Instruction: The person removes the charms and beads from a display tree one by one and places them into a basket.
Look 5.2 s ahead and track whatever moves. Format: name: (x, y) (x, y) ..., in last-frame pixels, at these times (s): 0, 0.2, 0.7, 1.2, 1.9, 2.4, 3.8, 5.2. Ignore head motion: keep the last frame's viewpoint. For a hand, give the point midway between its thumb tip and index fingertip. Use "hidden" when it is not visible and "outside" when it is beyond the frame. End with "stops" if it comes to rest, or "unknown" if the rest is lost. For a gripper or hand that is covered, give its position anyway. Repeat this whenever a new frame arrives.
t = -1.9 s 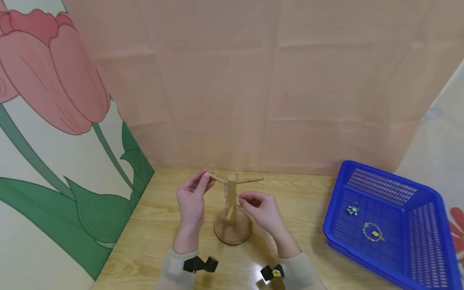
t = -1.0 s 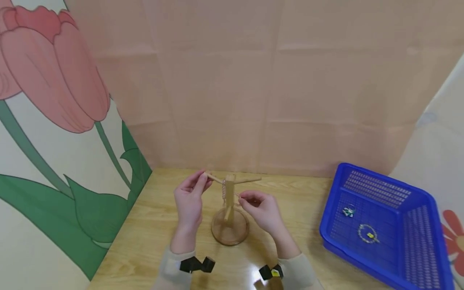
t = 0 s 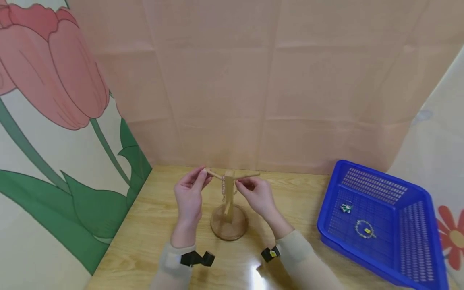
pink bead bracelet with bright pink charm: (234, 188) (235, 187) (234, 185) (234, 183) (234, 181) (235, 178) (236, 175) (255, 175)
right hand: (245, 183) (245, 181) (244, 177) (244, 176) (245, 175) (244, 172) (248, 168) (267, 170)

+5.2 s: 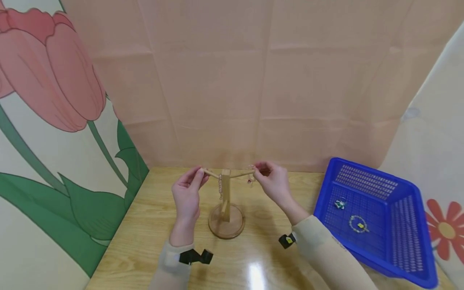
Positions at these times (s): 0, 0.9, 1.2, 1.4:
pink bead bracelet with bright pink charm: (252, 174) (297, 172) (308, 174) (318, 175)
right hand: (263, 169) (311, 166) (324, 168) (333, 169)

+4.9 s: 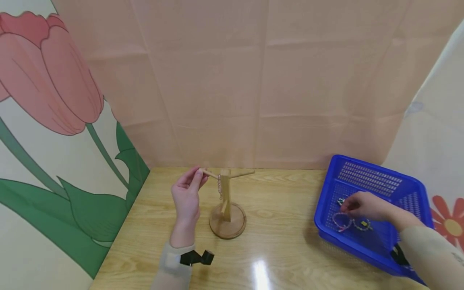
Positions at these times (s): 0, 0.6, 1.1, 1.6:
right hand: (353, 213) (354, 210) (356, 203) (352, 189)

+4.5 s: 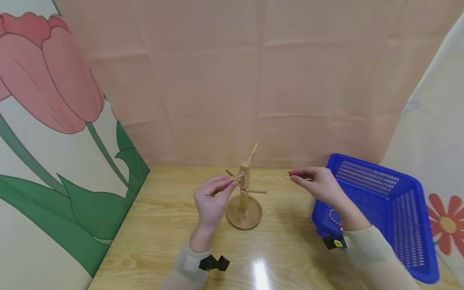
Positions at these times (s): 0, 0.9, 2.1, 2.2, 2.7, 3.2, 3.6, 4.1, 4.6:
pale peach bead bracelet with small charm: (242, 180) (242, 180) (242, 180) (242, 180) (242, 180) (256, 177) (253, 176) stops
right hand: (299, 176) (287, 173) (267, 177) stops

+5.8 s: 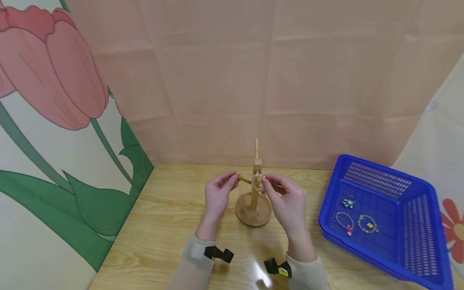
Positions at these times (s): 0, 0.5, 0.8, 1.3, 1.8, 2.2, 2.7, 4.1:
pale peach bead bracelet with small charm: (259, 182) (259, 182) (260, 182) (260, 185) (260, 186) (262, 188) (265, 186) (312, 172)
right hand: (272, 179) (272, 177) (273, 177) (274, 180) (274, 183) (275, 183) (279, 182) (328, 166)

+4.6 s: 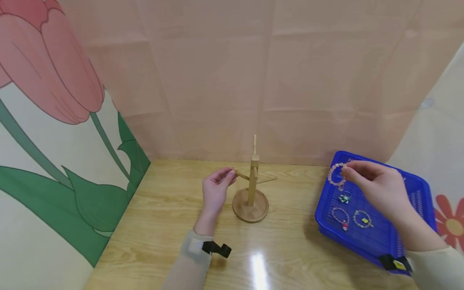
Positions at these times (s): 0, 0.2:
pale peach bead bracelet with small charm: (337, 175) (347, 175)

